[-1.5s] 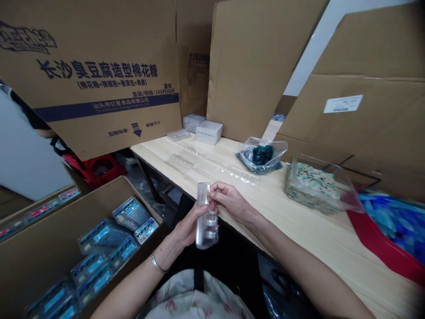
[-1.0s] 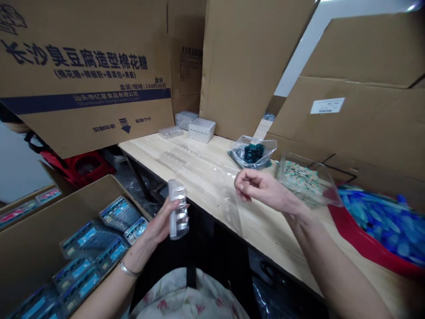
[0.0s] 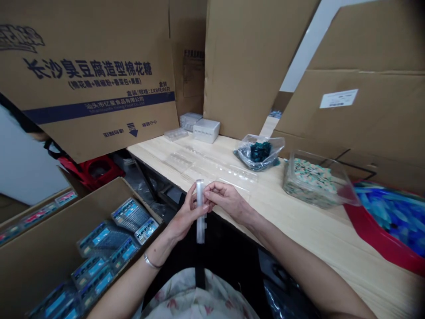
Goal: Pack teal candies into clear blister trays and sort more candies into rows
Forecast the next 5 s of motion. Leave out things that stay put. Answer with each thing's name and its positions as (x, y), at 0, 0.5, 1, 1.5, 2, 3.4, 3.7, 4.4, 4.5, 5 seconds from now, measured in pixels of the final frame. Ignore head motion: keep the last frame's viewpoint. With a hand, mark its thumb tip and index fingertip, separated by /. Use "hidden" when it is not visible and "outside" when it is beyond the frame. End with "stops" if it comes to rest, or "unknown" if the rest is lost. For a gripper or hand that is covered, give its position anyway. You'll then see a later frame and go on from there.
stack of clear blister trays: (201, 212) (202, 212) (203, 211) (219, 214) (226, 216) (221, 220) (226, 220) (225, 221) (224, 221) (215, 219)
clear blister tray: hidden hidden hidden (231, 213) (234, 221) (282, 209) stops
clear blister tray: hidden hidden hidden hidden hidden hidden hidden (236, 223) (241, 226) (273, 226)
left hand: (207, 206)/(198, 183) (207, 204)/(206, 188) (208, 203)/(208, 190) (226, 208)/(222, 189) (230, 206)/(236, 198) (225, 212)/(228, 200) (234, 216)/(222, 188) unknown
right hand: (204, 193)/(206, 196) (206, 192)/(206, 195) (210, 192)/(209, 195) (237, 192)/(235, 195) (234, 196)/(234, 198) (253, 198)/(249, 199) (233, 200)/(231, 202) (237, 200)/(236, 203) (246, 201)/(245, 204) (269, 236)/(265, 239)

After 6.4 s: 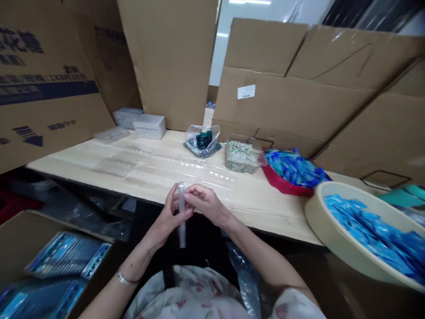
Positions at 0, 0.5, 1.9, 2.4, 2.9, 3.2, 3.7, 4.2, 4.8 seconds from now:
stack of clear blister trays: (182, 215) (185, 215) (183, 213) (178, 211) (194, 213) (200, 214) (196, 212) stops
clear blister tray: hidden hidden (190, 214) (262, 195) stops
left hand: (192, 208)/(181, 185) (193, 208)/(183, 186) (190, 205)/(182, 186) (188, 199)/(185, 190) (205, 204)/(199, 188) (210, 206)/(200, 184) (205, 204)/(199, 185) (205, 202)/(202, 188) (204, 202)/(202, 188)
right hand: (189, 196)/(187, 197) (190, 194)/(188, 196) (192, 191)/(190, 194) (256, 194)/(252, 199) (237, 194)/(232, 193) (209, 196)/(206, 198) (206, 193)/(203, 195) stops

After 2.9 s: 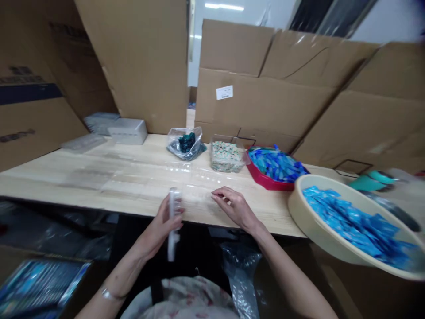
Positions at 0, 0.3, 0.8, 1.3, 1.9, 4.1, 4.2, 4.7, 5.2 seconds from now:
stack of clear blister trays: (173, 224) (179, 224) (176, 223) (176, 221) (175, 219) (134, 125) stops
clear blister tray: hidden hidden hidden hidden (179, 225) hidden hidden (242, 204) (242, 204)
left hand: (181, 214)/(177, 196) (187, 216)/(178, 192) (181, 215)/(176, 193) (181, 213)/(180, 196) (180, 213)/(179, 196) (142, 119)/(140, 116) (165, 129)/(164, 127) (195, 153)/(195, 142) (195, 151)/(194, 143)
right hand: (216, 199)/(212, 198) (182, 207)/(181, 208) (180, 203)/(178, 205) (178, 202)/(178, 204) (178, 202)/(180, 205) (216, 193)/(204, 186) (215, 186)/(204, 182) (224, 196)/(215, 196) (223, 200)/(215, 200)

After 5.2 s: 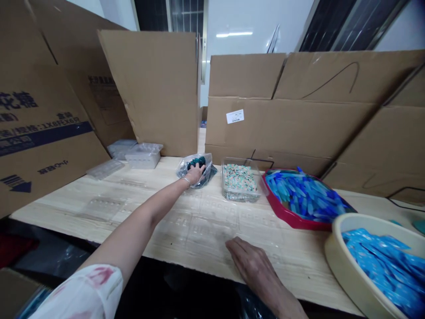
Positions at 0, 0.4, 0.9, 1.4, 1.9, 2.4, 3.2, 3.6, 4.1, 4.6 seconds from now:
handful of teal candies: hidden (198, 166) (195, 163) (203, 200) (206, 216) (207, 234) (211, 236) (212, 232) (214, 233) (219, 228)
teal candy: hidden hidden hidden hidden (222, 214) (279, 223) (276, 225) (270, 226) stops
left hand: (206, 177)/(205, 167) (203, 173)/(203, 168) (200, 162)/(201, 162) (211, 197)/(210, 195) (214, 212)/(212, 213) (215, 229)/(213, 227) (219, 230)/(216, 229) (216, 221)/(218, 225) (220, 223)/(224, 226) (225, 219)/(225, 222)
right hand: (236, 251)/(226, 248) (225, 248)/(216, 245) (227, 228)/(221, 228) (211, 199)/(209, 190) (228, 212)/(227, 206) (281, 225)/(276, 223) (278, 228)/(269, 222) (262, 224)/(259, 216) (229, 220)/(225, 215) (232, 217)/(230, 209)

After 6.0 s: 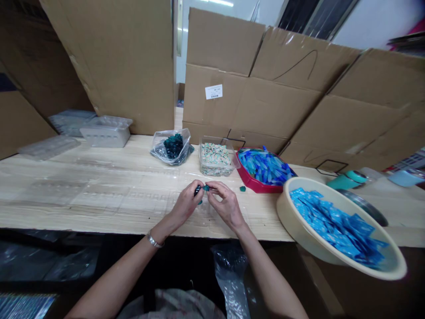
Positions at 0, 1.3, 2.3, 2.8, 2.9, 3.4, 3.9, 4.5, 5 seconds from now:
handful of teal candies: (198, 192) (197, 203) (192, 192) (198, 195) (198, 196) (199, 197) (200, 198) stops
teal candy: (207, 188) (238, 187) stops
teal candy: hidden hidden (201, 191) (204, 183) (205, 184) (208, 186) (208, 194) (233, 187) (230, 186)
left hand: (203, 190)/(205, 188) (204, 194)/(203, 197) (193, 182)/(194, 182) (205, 188)/(204, 190) (205, 188)/(205, 191) (207, 191)/(206, 192) (208, 196)/(208, 197) (212, 197)/(209, 199) (211, 195)/(208, 197)
right hand: (209, 192)/(204, 184) (240, 187)/(234, 186) (206, 193)/(206, 191) (208, 189)/(206, 188) (209, 189)/(207, 185) (214, 188)/(210, 187) (211, 196)/(207, 191) (235, 188)/(229, 188) (234, 187)/(226, 187)

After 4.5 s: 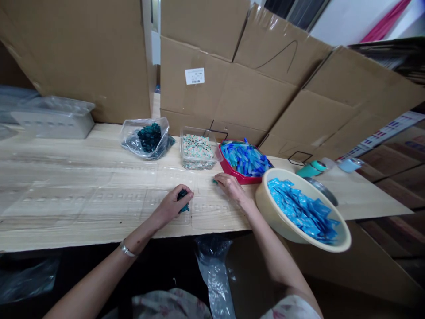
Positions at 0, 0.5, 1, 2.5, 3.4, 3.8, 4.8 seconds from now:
handful of teal candies: (183, 199) (181, 198) (179, 194) (181, 190) (180, 190) (182, 189) (187, 190)
teal candy: hidden hidden hidden (188, 184) (186, 184) (189, 184) (203, 186)
left hand: (193, 194)/(190, 196) (192, 192)/(189, 194) (180, 179)/(187, 182) (189, 187)/(187, 183) (186, 187)/(186, 188) (189, 187)/(189, 187) (198, 187)/(195, 189)
right hand: (218, 182)/(212, 182) (216, 181)/(209, 181) (184, 198)/(181, 189) (191, 186)/(191, 186) (191, 187)/(189, 188) (193, 188)/(191, 186) (208, 189)/(205, 184)

